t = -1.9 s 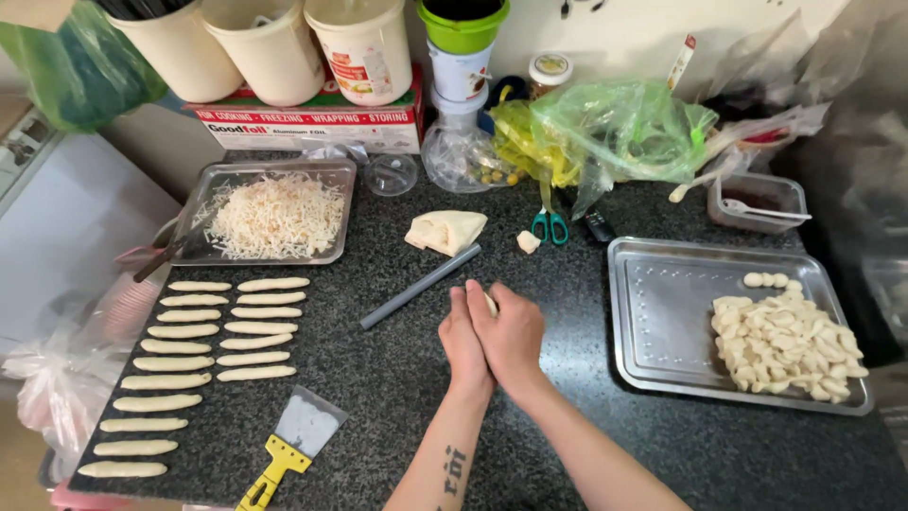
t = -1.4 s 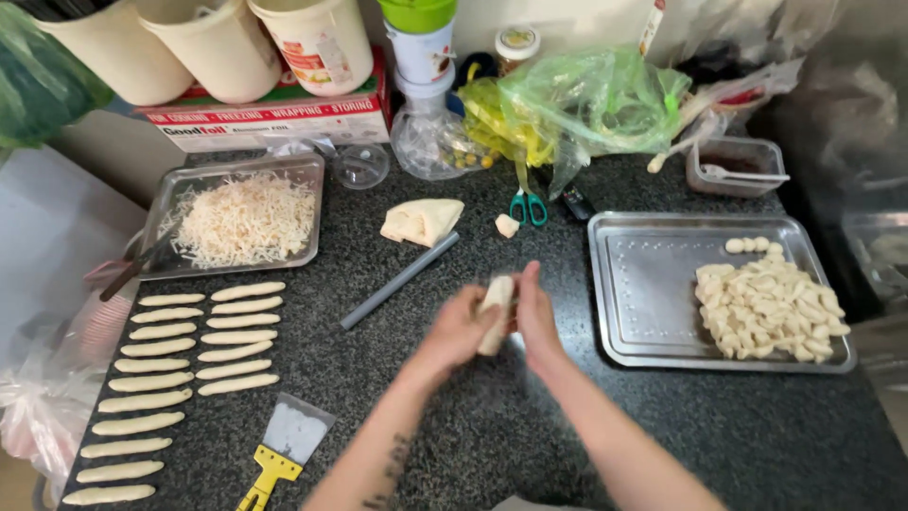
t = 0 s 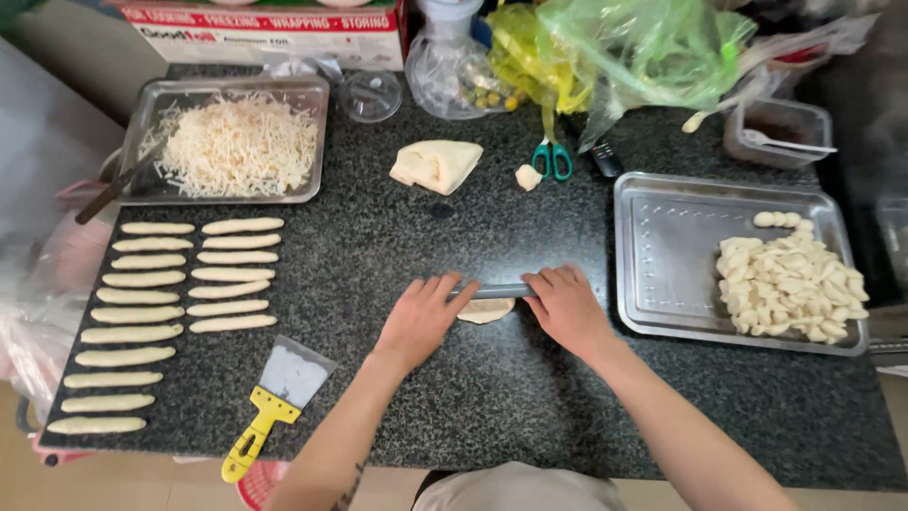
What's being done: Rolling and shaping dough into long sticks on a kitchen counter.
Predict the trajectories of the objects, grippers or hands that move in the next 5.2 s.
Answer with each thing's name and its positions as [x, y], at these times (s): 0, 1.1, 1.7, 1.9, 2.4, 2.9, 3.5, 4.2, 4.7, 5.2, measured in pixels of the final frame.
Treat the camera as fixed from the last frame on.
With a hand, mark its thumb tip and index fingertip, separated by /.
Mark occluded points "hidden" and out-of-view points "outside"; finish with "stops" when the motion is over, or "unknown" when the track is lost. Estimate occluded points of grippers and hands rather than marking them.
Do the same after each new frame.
gray rolling pin: [494, 291] [493, 308] [485, 293] [481, 286] [476, 258] [439, 240] [426, 211] stops
dough piece: [485, 308] [491, 297] [486, 288] [483, 301] [481, 290] [479, 299] [482, 292] [488, 307] [492, 310] [487, 302]
left hand: [447, 303]/[476, 283] [469, 306]/[459, 271] [460, 303]/[449, 266] [461, 271]/[442, 237] [448, 209]/[433, 174] [446, 271]/[454, 249] [480, 310]/[478, 279] [482, 313]/[479, 283] [487, 322]/[480, 296] [487, 337]/[485, 304]
right hand: [527, 299]/[526, 278] [519, 293]/[524, 260] [510, 292]/[521, 259] [503, 260]/[511, 228] [492, 206]/[508, 163] [496, 285]/[489, 256] [494, 311]/[485, 283] [496, 311]/[490, 286] [500, 316]/[496, 292] [503, 334]/[496, 311]

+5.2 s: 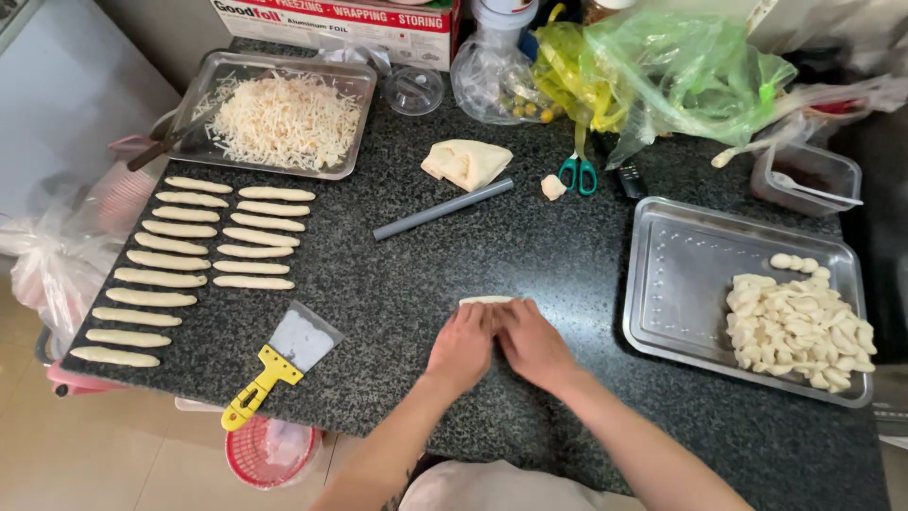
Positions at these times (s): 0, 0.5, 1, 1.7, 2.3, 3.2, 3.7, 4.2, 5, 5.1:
dough piece: [490, 302] [492, 307] [489, 315] [490, 319] [492, 326] [499, 342] [504, 321] [499, 341] [500, 330] [499, 294]
left hand: [484, 338]/[487, 305] [484, 346]/[487, 311] [483, 356]/[487, 322] [486, 356]/[487, 324] [487, 367]/[490, 332] [480, 353]/[483, 334] [500, 261]/[487, 241] [506, 352]/[489, 316] [501, 319]/[502, 278] [513, 259]/[503, 226]
right hand: [500, 336]/[496, 313] [496, 345]/[492, 318] [494, 357]/[490, 329] [494, 352]/[491, 328] [500, 366]/[495, 339] [510, 353]/[510, 333] [507, 277]/[510, 262] [498, 354]/[513, 315] [498, 322]/[512, 289] [506, 264]/[526, 236]

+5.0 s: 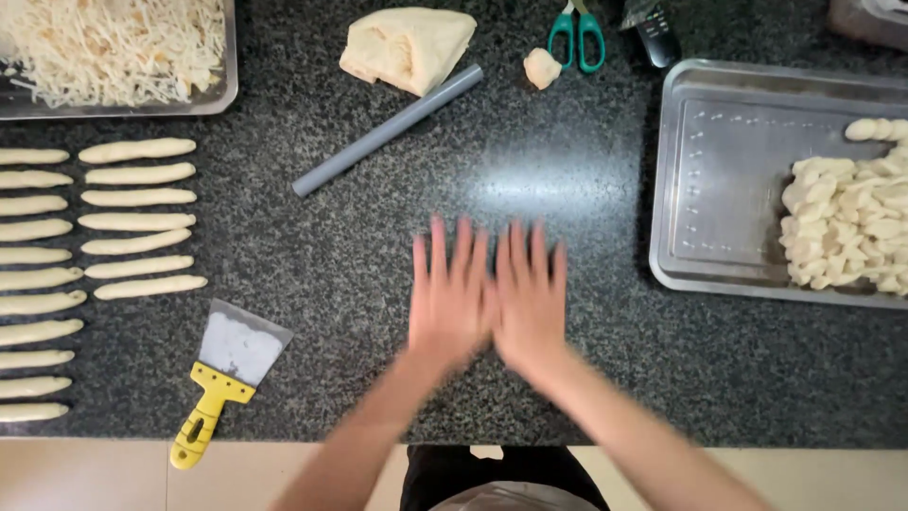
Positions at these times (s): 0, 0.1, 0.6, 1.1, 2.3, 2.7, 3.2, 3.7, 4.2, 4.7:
dough piece: [490, 301] [484, 254] [497, 338] [491, 301] [490, 251] [502, 350] [504, 314] [502, 313] [269, 321] [110, 287]
left hand: [490, 281]/[483, 226] [496, 198]/[476, 147] [513, 392]/[491, 328] [493, 295]/[488, 238] [509, 202]/[492, 151] [505, 385]/[503, 335] [508, 337]/[501, 282] [473, 328]/[475, 311] [231, 348]/[235, 308] [67, 304]/[71, 287]
right hand: [485, 281]/[499, 233] [487, 199]/[510, 154] [494, 386]/[501, 333] [489, 287]/[491, 235] [493, 199]/[513, 149] [500, 382]/[502, 330] [506, 327]/[511, 272] [522, 324]/[529, 306] [302, 330]/[287, 301] [156, 298]/[155, 281]

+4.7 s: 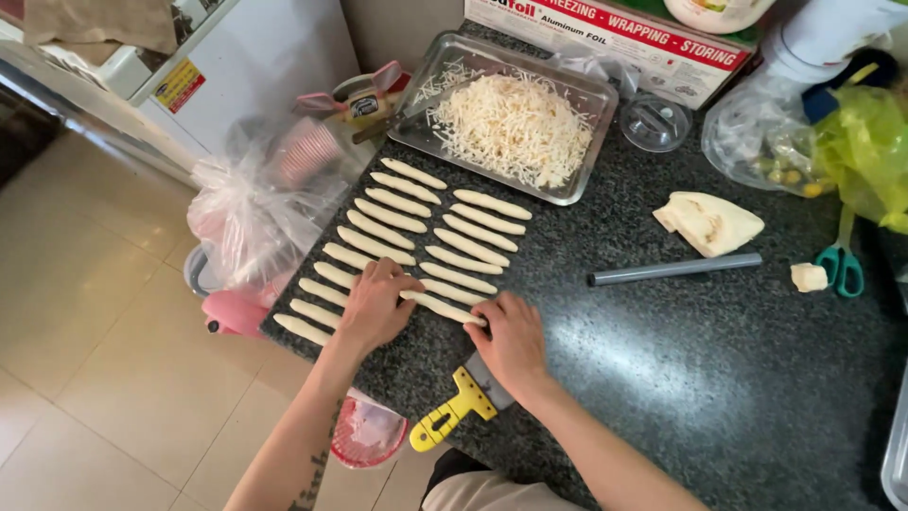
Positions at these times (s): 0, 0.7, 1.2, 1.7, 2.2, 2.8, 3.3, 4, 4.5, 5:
small dough piece: [809, 277] [809, 277] [809, 277] [786, 274] [751, 300] [754, 340] [708, 344] [686, 363] [746, 384] [733, 369]
left hand: [412, 305]/[419, 294] [416, 317]/[434, 304] [569, 349]/[578, 326] [681, 364]/[680, 335] [699, 326]/[687, 314] [781, 312]/[771, 328] [733, 318]/[706, 339] [683, 307]/[703, 347] [783, 365]/[757, 374] [750, 444]/[755, 389]
right hand: [467, 329]/[477, 318] [494, 330]/[501, 317] [718, 369]/[729, 355] [789, 292]/[813, 277] [795, 308]/[775, 291] [760, 349]/[755, 342] [734, 349]/[694, 352] [718, 325]/[714, 357] [839, 362]/[764, 367] [783, 383]/[777, 371]

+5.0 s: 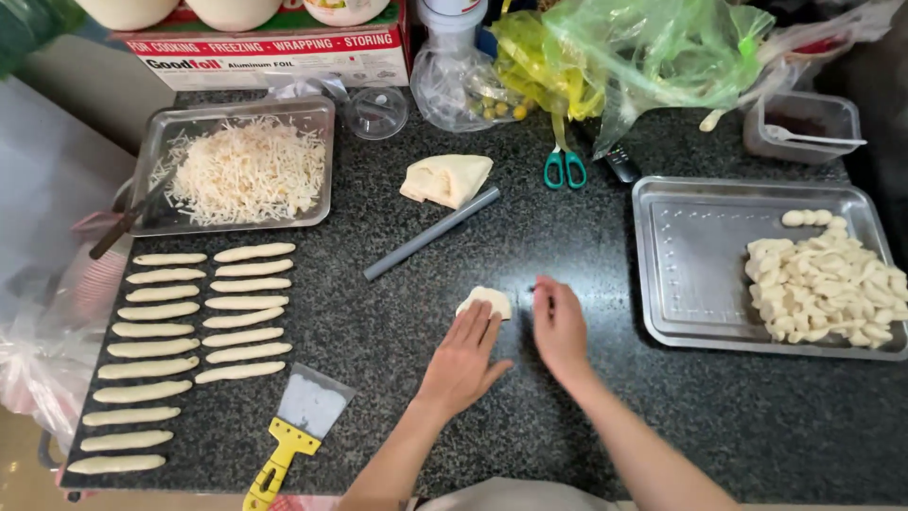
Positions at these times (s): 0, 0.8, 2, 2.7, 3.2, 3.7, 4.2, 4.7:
gray rolling pin: [431, 234] [490, 294] [493, 331] [485, 317] [480, 291] [439, 263] [437, 248] [437, 248]
left hand: [513, 361]/[497, 313] [443, 312]/[465, 293] [468, 320]/[458, 288] [464, 302]/[449, 268] [450, 234]/[434, 202] [440, 286]/[448, 259] [473, 325]/[477, 292] [482, 337]/[483, 303]
right hand: [538, 292]/[538, 283] [520, 306]/[517, 267] [512, 307]/[515, 278] [503, 291]/[512, 260] [496, 226]/[510, 194] [509, 303]/[501, 276] [492, 323]/[479, 298] [496, 339]/[487, 311]

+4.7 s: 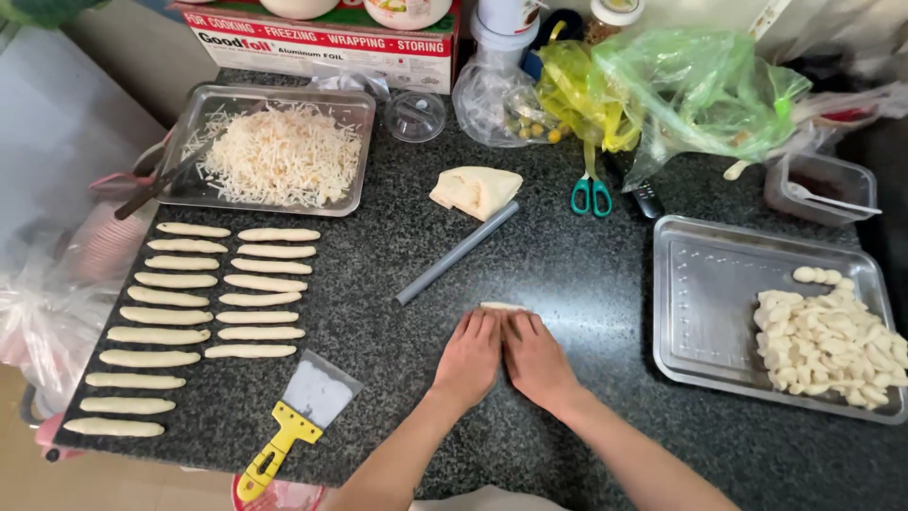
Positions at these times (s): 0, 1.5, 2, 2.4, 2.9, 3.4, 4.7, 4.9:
small dough piece: [501, 308] [502, 328] [501, 336] [503, 345] [501, 342] [501, 343] [499, 399] [495, 359]
left hand: [493, 348]/[498, 314] [496, 368]/[498, 337] [495, 376]/[498, 341] [494, 367]/[497, 338] [496, 378]/[496, 347] [493, 382]/[499, 350] [504, 487]/[495, 430] [493, 360]/[485, 317]
right hand: [507, 351]/[501, 323] [505, 373]/[504, 345] [505, 377]/[502, 351] [508, 366]/[505, 341] [505, 383]/[503, 356] [507, 389]/[503, 358] [487, 478]/[501, 431] [495, 355]/[514, 321]

